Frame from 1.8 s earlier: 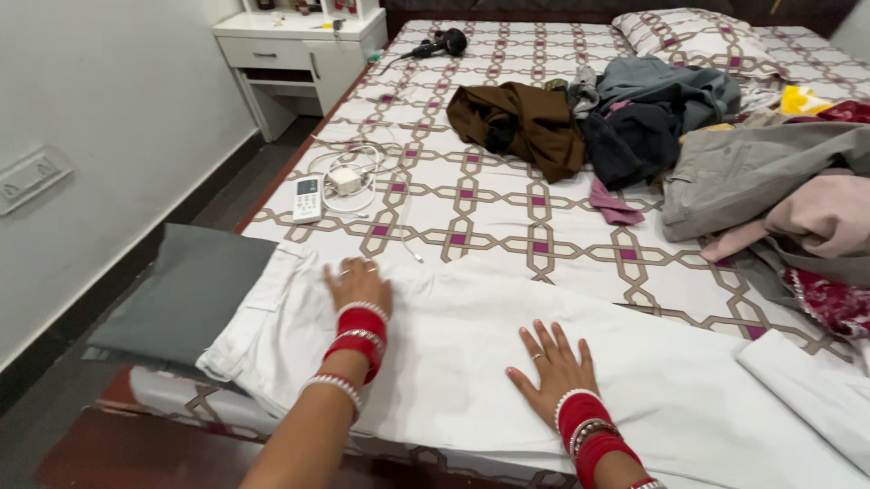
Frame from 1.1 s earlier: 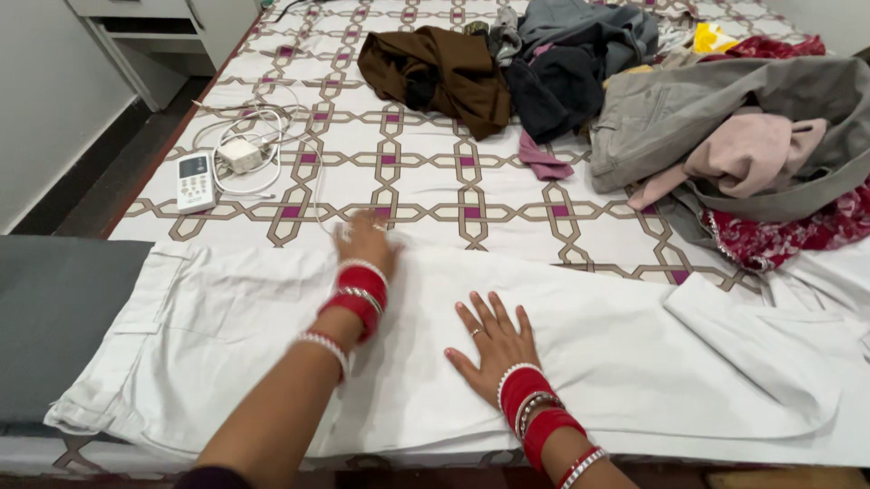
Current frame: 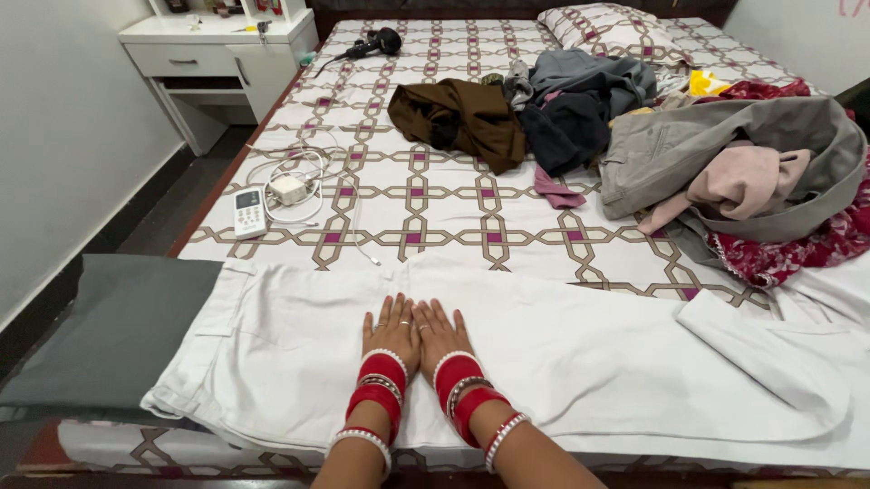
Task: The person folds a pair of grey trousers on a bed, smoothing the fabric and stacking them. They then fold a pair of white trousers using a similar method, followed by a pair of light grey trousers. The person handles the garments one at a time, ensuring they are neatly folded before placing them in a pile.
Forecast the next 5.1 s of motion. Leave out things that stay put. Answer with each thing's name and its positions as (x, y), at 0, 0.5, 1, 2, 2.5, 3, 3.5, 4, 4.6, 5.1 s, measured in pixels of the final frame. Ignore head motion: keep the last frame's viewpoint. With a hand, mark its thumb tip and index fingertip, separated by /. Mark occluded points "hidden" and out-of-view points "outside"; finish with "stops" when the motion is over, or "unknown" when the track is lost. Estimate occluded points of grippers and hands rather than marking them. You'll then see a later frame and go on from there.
white trousers: (489, 360) (491, 354) (471, 345) (481, 353) (481, 351) (502, 357) (493, 358) (500, 345) (500, 346) (490, 355)
left hand: (418, 323)/(408, 297) (426, 327)/(406, 298) (437, 338)/(402, 306) (493, 344)/(452, 306) (501, 353)/(463, 309) (549, 440)/(537, 373) (496, 441)/(534, 399) (484, 404)/(522, 385) (524, 416)/(510, 409) (501, 332)/(476, 302)
right hand: (420, 332)/(422, 301) (669, 344)/(692, 318) (481, 371)/(484, 334) (785, 350)/(817, 351) (851, 397)/outside (585, 405)/(581, 368) (611, 437)/(575, 386) (630, 408)/(590, 376) (602, 405)/(569, 377) (547, 372)/(548, 339)

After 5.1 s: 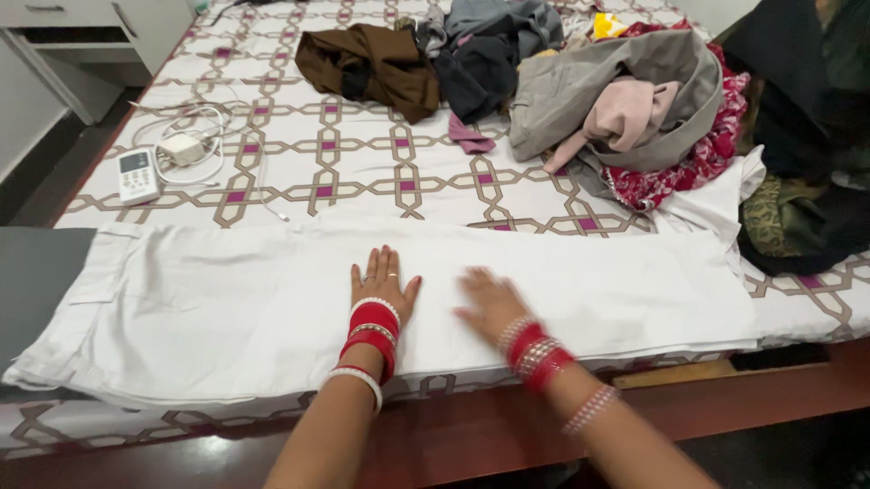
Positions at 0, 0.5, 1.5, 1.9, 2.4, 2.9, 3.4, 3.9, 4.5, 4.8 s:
white trousers: (408, 302) (417, 306) (410, 304) (404, 308) (400, 302) (407, 303) (410, 309) (412, 307) (409, 302) (354, 302)
left hand: (416, 278)/(392, 252) (421, 279)/(393, 247) (291, 270)/(240, 251) (353, 239)/(341, 215) (351, 252)/(339, 230) (342, 254)/(339, 231) (383, 280)/(358, 252) (389, 286)/(379, 259) (401, 299)/(381, 269) (402, 261)/(416, 272)
right hand: (461, 311)/(463, 281) (640, 290)/(662, 263) (428, 282)/(436, 249) (430, 285)/(438, 250) (385, 283)/(395, 249) (382, 272)/(386, 241) (594, 272)/(624, 251) (493, 300)/(497, 268) (690, 281)/(734, 283) (505, 247)/(534, 224)

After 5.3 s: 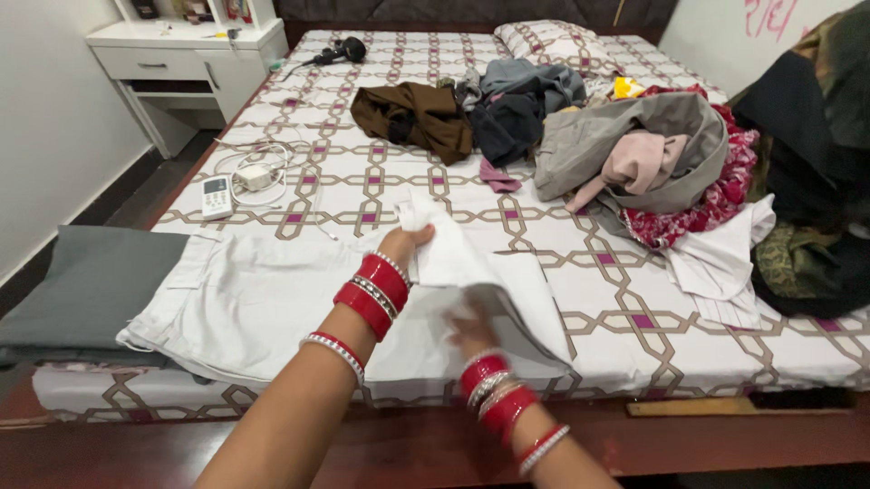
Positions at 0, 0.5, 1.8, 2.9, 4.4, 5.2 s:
white trousers: (387, 302) (480, 292) (441, 300) (434, 313) (435, 314) (454, 300)
left hand: (429, 227)/(433, 236) (446, 221)/(448, 225) (308, 302)/(282, 273) (347, 294)/(330, 267) (347, 295)/(332, 270) (462, 319)/(446, 290)
right hand: (420, 320)/(428, 290) (492, 177)/(494, 159) (384, 329)/(389, 295) (405, 314)/(396, 287) (508, 301)/(532, 277) (575, 237)/(568, 243)

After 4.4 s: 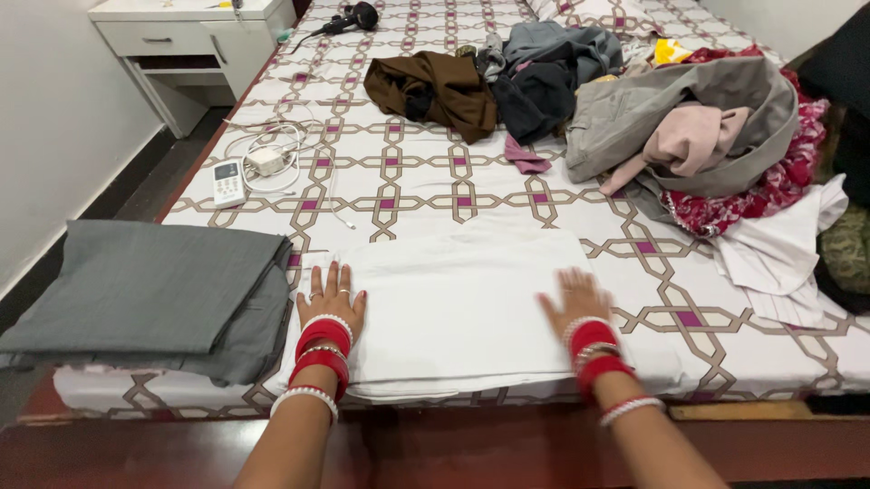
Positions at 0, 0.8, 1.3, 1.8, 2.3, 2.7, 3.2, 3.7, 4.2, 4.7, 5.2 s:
white trousers: (455, 310) (474, 290) (425, 290) (426, 291) (415, 293) (423, 299) (423, 323) (423, 309) (415, 299) (409, 301) (353, 222)
left hand: (362, 292)/(345, 265) (486, 316)/(468, 285) (480, 381)/(473, 366) (479, 394)/(472, 388) (503, 358)/(499, 340) (381, 277)/(357, 252) (378, 281)/(355, 255) (380, 286)/(352, 259) (382, 289)/(348, 262) (370, 288)/(332, 306) (314, 198)/(317, 208)
right hand: (533, 294)/(558, 267) (607, 223)/(598, 229) (361, 290)/(374, 245) (353, 323)/(365, 278) (432, 334)/(437, 292) (415, 364)/(402, 321) (430, 248)/(439, 222) (462, 281)/(485, 254) (401, 329)/(413, 290) (469, 295)/(488, 275) (471, 283)/(486, 270)

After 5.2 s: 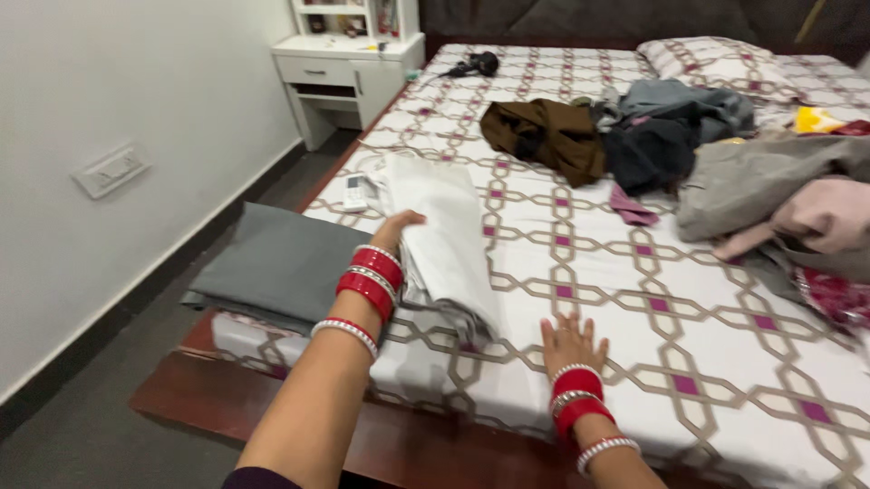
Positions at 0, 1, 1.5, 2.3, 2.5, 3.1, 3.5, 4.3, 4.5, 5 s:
white trousers: (438, 247) (290, 271) stops
light grey trousers: (775, 174) (775, 174) (775, 174) (775, 174) (775, 174) (774, 188) (680, 253) (695, 271) (695, 261) (700, 262)
left hand: (418, 219)/(417, 228) (345, 251)/(308, 239) (534, 287)/(547, 291) (571, 292)/(548, 265) (572, 275)/(545, 249) (573, 257)/(546, 233) (550, 261)/(533, 254) (593, 269)/(586, 248) (609, 255)/(609, 214) (618, 268)/(613, 253)
right hand: (547, 324)/(564, 314) (525, 320)/(548, 307) (549, 321)/(547, 328) (611, 303)/(632, 281) (608, 270)/(628, 247) (687, 248)/(684, 241) (589, 343)/(596, 330) (571, 370)/(579, 337) (564, 365)/(571, 332) (569, 359)/(569, 332)

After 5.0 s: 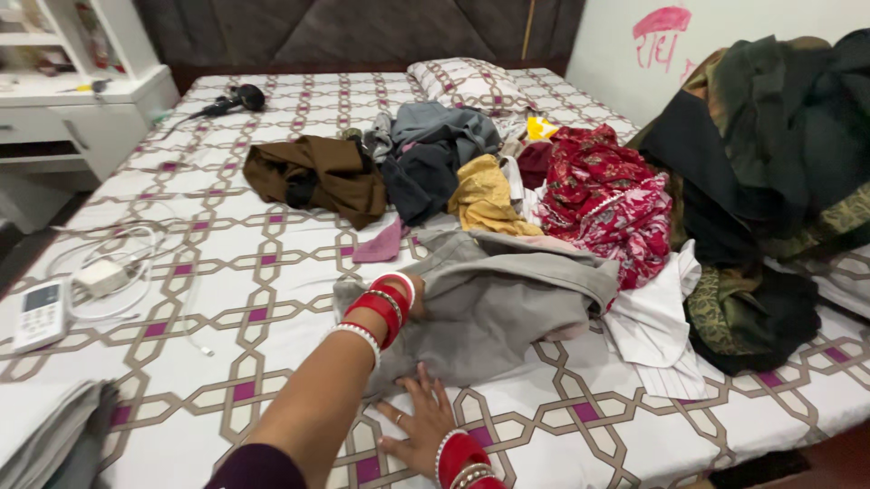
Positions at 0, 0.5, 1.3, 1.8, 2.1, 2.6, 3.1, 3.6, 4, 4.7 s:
light grey trousers: (476, 306) (375, 240) (331, 360) (334, 361) (331, 355) (357, 371) (366, 389) (378, 379) (378, 356) (374, 355)
pale pink garment: (565, 330) (565, 330) (565, 330) (565, 330) (565, 330) (565, 330) (565, 330) (565, 330) (496, 241) (502, 222)
left hand: (419, 315)/(414, 296) (299, 186)/(310, 174) (329, 427)/(299, 370) (330, 396)/(307, 378) (328, 392)/(304, 374) (336, 453)/(298, 387) outside/(340, 435) (331, 406)/(304, 360) (316, 387)/(282, 351) (317, 384)/(285, 349)
right hand: (382, 447)/(380, 408) (387, 429)/(395, 387) (479, 354)/(461, 354) (491, 262)/(485, 256) (553, 205)/(547, 196) (709, 259)/(720, 247) (713, 343)/(749, 320) (452, 334)/(487, 315) (482, 294)/(505, 276) (463, 261)/(476, 240)

